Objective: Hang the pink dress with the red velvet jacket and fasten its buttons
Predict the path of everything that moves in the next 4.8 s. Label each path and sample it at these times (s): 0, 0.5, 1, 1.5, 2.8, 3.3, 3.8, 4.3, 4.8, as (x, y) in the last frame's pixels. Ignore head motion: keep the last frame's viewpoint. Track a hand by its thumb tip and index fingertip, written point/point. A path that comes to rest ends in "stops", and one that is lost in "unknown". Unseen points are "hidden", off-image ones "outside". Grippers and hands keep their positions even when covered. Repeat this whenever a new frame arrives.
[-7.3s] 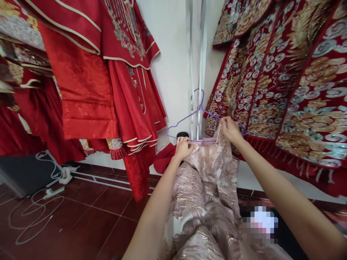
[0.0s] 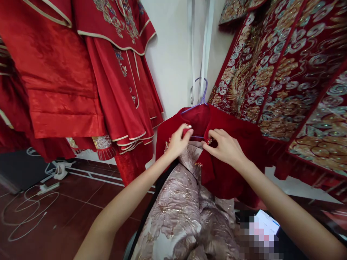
left hand: (193, 132)/(193, 133) (203, 146)/(199, 147) (199, 146)/(200, 139) (205, 142)/(201, 139) (200, 140)/(202, 137) (195, 152)/(192, 149) (196, 151)/(200, 147) (180, 146)/(198, 149) (187, 150)/(186, 161)
right hand: (204, 143)/(211, 143) (220, 145)/(225, 139) (208, 142)/(204, 138) (210, 139)/(203, 135) (204, 140)/(207, 127) (203, 165)/(200, 167) (224, 164)/(224, 162) (194, 232)/(178, 216) (193, 179)/(192, 164)

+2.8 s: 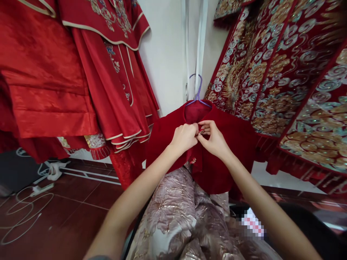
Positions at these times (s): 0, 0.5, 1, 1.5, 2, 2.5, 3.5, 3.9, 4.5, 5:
left hand: (195, 137)/(197, 134) (191, 149)/(188, 146) (191, 148)/(195, 144) (176, 144)/(193, 146) (182, 147)/(182, 158) (183, 146)/(191, 156) (181, 150)/(171, 147) (176, 151)/(170, 147) (173, 148)/(172, 145) (174, 147)/(173, 145)
right hand: (199, 137)/(202, 124) (198, 162)/(195, 164) (219, 160)/(219, 158) (188, 228)/(172, 213) (188, 176)/(187, 161) (183, 180)/(183, 163) (179, 158)/(184, 154) (178, 149)/(180, 147) (180, 148)/(176, 145) (178, 145)/(175, 143)

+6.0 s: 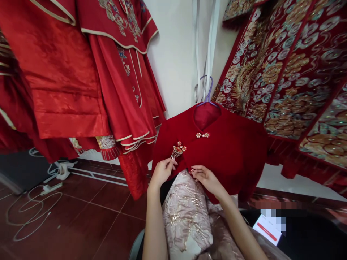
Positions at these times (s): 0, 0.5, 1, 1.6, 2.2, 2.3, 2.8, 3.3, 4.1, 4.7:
left hand: (174, 160)/(178, 166) (187, 168)/(185, 164) (189, 172)/(190, 164) (191, 171)/(189, 167) (188, 170)/(188, 168) (188, 170)/(189, 168) (188, 170)/(189, 168) (187, 168)/(189, 168) (177, 161)/(178, 157) (188, 168)/(189, 168)
right hand: (193, 172)/(192, 169) (208, 175)/(204, 171) (192, 169)/(192, 166) (195, 170)/(196, 166) (195, 169)/(195, 168) (195, 170)/(195, 168) (195, 170)/(195, 167) (195, 171)/(191, 168) (206, 166)/(204, 160) (199, 172)/(197, 167)

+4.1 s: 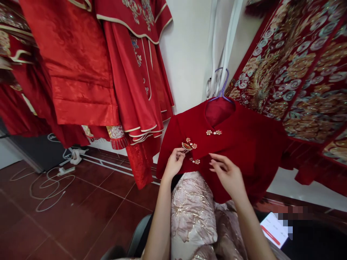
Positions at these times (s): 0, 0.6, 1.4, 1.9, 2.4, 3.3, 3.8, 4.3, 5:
red velvet jacket: (218, 149) (218, 149) (218, 150) (218, 149) (219, 150) (221, 150) (221, 151) (217, 153) (223, 122)
left hand: (182, 155)/(184, 151) (193, 163)/(194, 162) (194, 163)/(193, 161) (191, 148)/(191, 147) (191, 142)/(191, 143) (218, 135)/(217, 134) (220, 131)/(220, 134) unknown
right hand: (212, 162)/(210, 156) (204, 167)/(202, 163) (200, 165)/(200, 163) (205, 164)/(204, 165) (210, 167)/(208, 167) (221, 181)/(220, 182) (223, 144)/(220, 136) (208, 137)/(206, 121) (252, 128)/(263, 116)

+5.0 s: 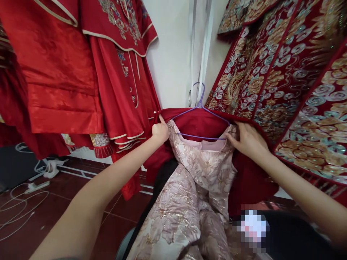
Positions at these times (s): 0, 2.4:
pink brocade dress: (190, 206) (182, 209)
red velvet jacket: (203, 129) (159, 154)
left hand: (169, 130)/(162, 119) (162, 152)/(160, 153)
right hand: (226, 134)/(235, 124) (233, 139)/(228, 140)

